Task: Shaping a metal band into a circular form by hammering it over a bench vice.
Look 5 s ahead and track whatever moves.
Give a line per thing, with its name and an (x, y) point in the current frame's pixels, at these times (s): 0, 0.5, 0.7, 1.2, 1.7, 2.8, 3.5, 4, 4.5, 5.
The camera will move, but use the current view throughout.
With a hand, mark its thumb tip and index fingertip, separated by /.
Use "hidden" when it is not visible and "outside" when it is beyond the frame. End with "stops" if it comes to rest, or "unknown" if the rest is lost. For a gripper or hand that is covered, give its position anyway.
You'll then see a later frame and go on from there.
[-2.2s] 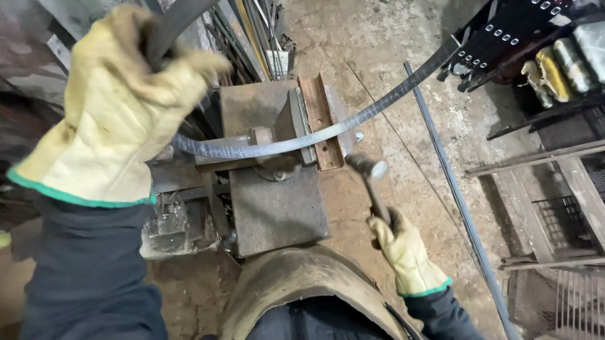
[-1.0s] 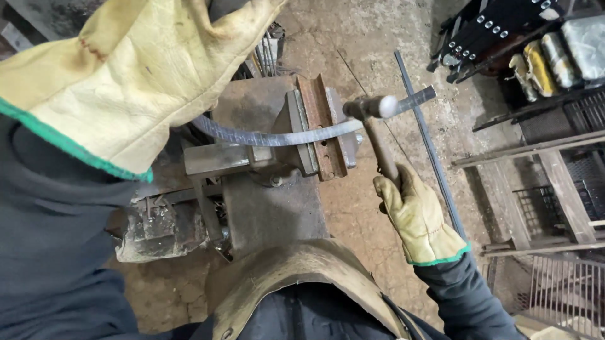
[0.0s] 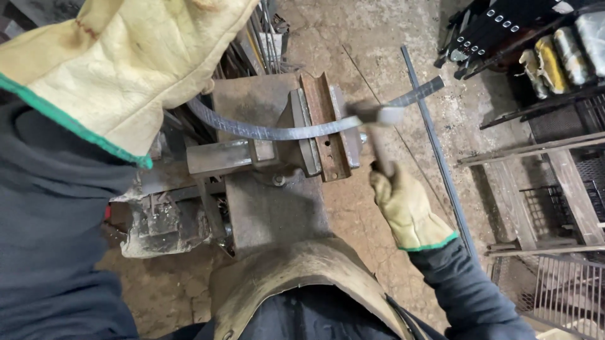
curved steel band: (222, 124) (224, 127) (225, 128) (229, 129) (242, 131) (254, 136) (268, 137) (277, 142) (284, 137) (284, 137)
ball-peen hammer with wooden handle: (380, 151) (380, 143) (363, 154) (393, 137) (372, 151) (374, 145) (389, 134) (365, 153) (383, 143) (362, 156)
left hand: (102, 119)/(125, 116) (139, 142)/(156, 138) (159, 151)/(174, 148) (168, 86)/(194, 85) (211, 67)/(215, 77) (217, 69)/(221, 82) (218, 81)/(223, 98) (221, 95)/(227, 99) (224, 97)/(231, 112) (220, 100)/(228, 107)
right hand: (381, 171)/(380, 166) (376, 178)/(378, 175) (379, 178)/(382, 175) (384, 175)/(385, 166) (379, 180)/(382, 179) (376, 183)/(378, 178) (383, 176)/(382, 173) (377, 181)/(375, 178) (379, 171)/(377, 169) (362, 180)/(368, 176)

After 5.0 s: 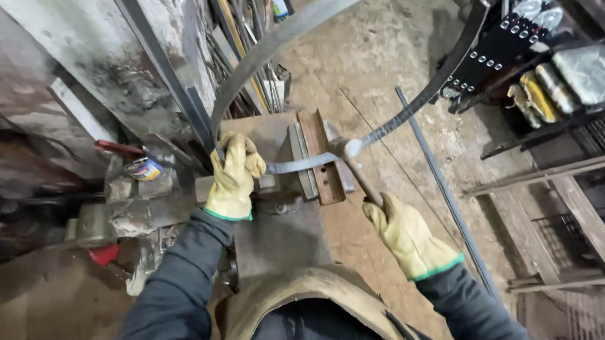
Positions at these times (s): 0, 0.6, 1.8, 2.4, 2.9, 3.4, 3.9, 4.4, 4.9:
curved steel band: (293, 166) (287, 198) (295, 261) (275, 266) (268, 256) (277, 319) (305, 292) (332, 300) (350, 318)
ball-peen hammer with wooden handle: (362, 179) (280, 165) stops
left hand: (237, 134)/(244, 141) (218, 147)/(231, 170) (220, 177)/(216, 185) (280, 167)/(262, 173) (292, 141)/(274, 154) (233, 183)/(220, 203) (231, 223)/(244, 233) (261, 235)/(269, 243) (264, 229)/(268, 244)
right hand: (368, 205)/(373, 201) (362, 189)/(359, 170) (385, 318)/(375, 307) outside (315, 318)/(308, 309) (358, 206)/(348, 208) (380, 210)/(369, 212) (400, 201)/(391, 204) (397, 203)/(386, 207)

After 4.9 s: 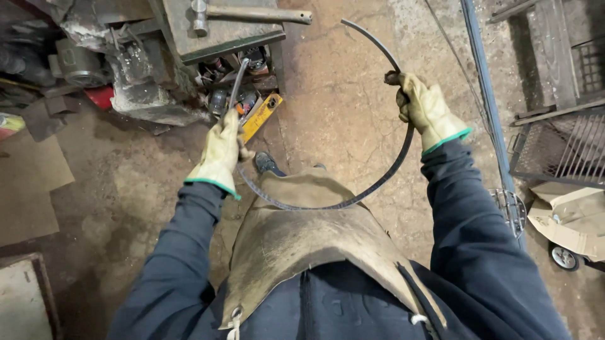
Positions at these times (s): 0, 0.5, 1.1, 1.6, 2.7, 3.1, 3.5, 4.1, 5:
curved steel band: (331, 207) (343, 183) (348, 188) (350, 192) (340, 188) (338, 187) (343, 189) (344, 194) (280, 143)
left hand: (231, 112)/(240, 130) (220, 105)/(231, 123) (228, 107)/(244, 127) (229, 113)/(244, 132) (211, 103)/(225, 123) (183, 100)/(222, 116) (183, 96)/(225, 113) (190, 89)/(223, 105) (147, 83)/(176, 110)
right hand: (404, 74)/(390, 80) (402, 70)/(384, 73) (412, 64)/(392, 69) (413, 77)/(393, 82) (406, 86)/(382, 86) (403, 90)/(384, 88) (401, 92)/(390, 93) (414, 89)/(399, 94) (438, 19)/(417, 35)

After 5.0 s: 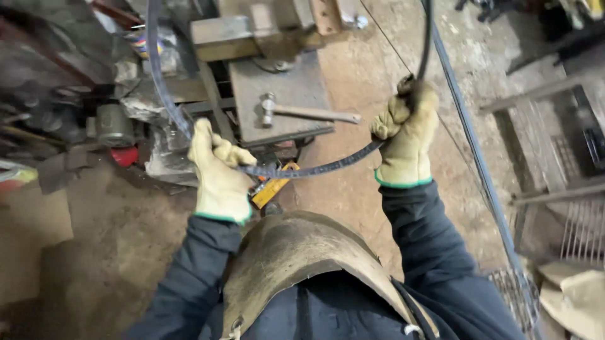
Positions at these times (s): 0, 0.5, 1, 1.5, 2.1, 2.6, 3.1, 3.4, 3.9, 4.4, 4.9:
curved steel band: (298, 173) (257, 85) (266, 53) (266, 67) (258, 58) (250, 63) (237, 64) (227, 58) (220, 50) (214, 52) (206, 43)
ball-peen hammer with wooden handle: (304, 112) (300, 141) (329, 165) (347, 100) (380, 85) (356, 92) (377, 104) (360, 101) (379, 101) (370, 101) (367, 106)
left hand: (196, 123)/(213, 145) (79, 7)/(122, 37) outside/(188, 30) (178, 26)/(205, 59) (182, 26)/(201, 57) (176, 24)/(192, 53) (163, 17)/(181, 44) (171, 1)/(187, 33) outside/(188, 15) outside outside
right hand: (419, 83)/(405, 93) (306, 160)/(317, 136) (339, 186)/(338, 177) (350, 135)/(359, 128) (358, 114)/(371, 111) (356, 125)/(360, 125) (362, 124)/(366, 117) (353, 130)/(365, 121) (367, 120)/(375, 109) (359, 136)/(365, 128) (356, 123)/(360, 117)

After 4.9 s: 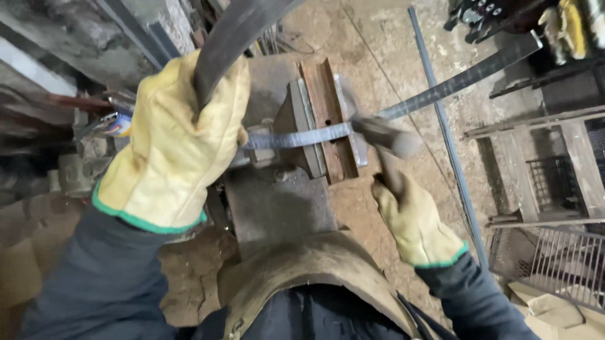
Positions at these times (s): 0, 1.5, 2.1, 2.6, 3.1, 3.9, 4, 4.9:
curved steel band: (260, 141) (251, 162) (297, 228) (315, 252) (323, 248) (307, 233) (299, 244) (233, 170)
ball-peen hammer with wooden handle: (390, 168) (307, 205) (271, 138) (271, 138) (271, 138) (271, 138) (271, 138) (295, 209)
left hand: (232, 86)/(229, 82) (128, 79)/(155, 112) (207, 172)/(220, 165) (220, 179)/(234, 177) (235, 184)/(244, 182) (191, 184)/(228, 184) (207, 196)/(222, 210) (107, 74)/(125, 107)
right hand: (382, 187)/(384, 178) (325, 227)/(334, 213) (381, 172)/(375, 163) (381, 198)/(376, 185) (377, 196)/(372, 186) (378, 185)/(370, 174) (374, 177)/(366, 164) (311, 230)/(321, 219)

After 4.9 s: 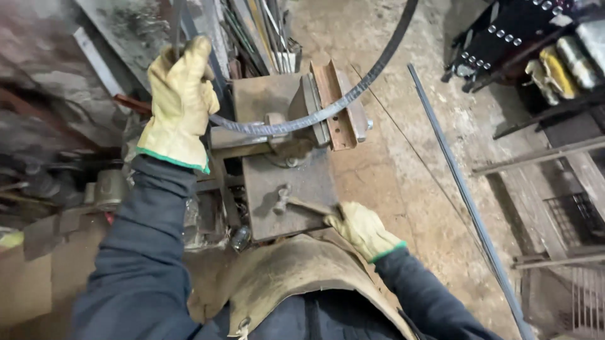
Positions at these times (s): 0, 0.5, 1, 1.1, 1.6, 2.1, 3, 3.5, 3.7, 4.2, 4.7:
curved steel band: (269, 129) (277, 111) (280, 110) (286, 111) (284, 108) (275, 106) (269, 112) (266, 109) (263, 109) (260, 104) (263, 135)
ball-peen hammer with wooden handle: (314, 207) (378, 156) (379, 145) (379, 145) (379, 136) (366, 141) (372, 143) (377, 133) (361, 147) (373, 138) (305, 206)
left hand: (199, 45)/(202, 74) (244, 30)/(262, 18) (244, 39)/(258, 54) (247, 52)/(257, 68) (258, 64)/(263, 77) (256, 63)/(260, 73) (252, 57)/(259, 56) (245, 48)/(259, 48) (244, 41)/(256, 41) (250, 28)/(253, 30) (200, 39)/(205, 66)
right hand: (329, 223)/(338, 216) (372, 192)/(379, 187) (372, 179)/(378, 176) (373, 179)/(378, 176) (366, 170)/(376, 167) (365, 165)/(368, 171) (366, 168)/(370, 170) (369, 173)/(369, 174) (367, 173)/(367, 176) (363, 170)/(364, 170) (325, 219)/(335, 217)

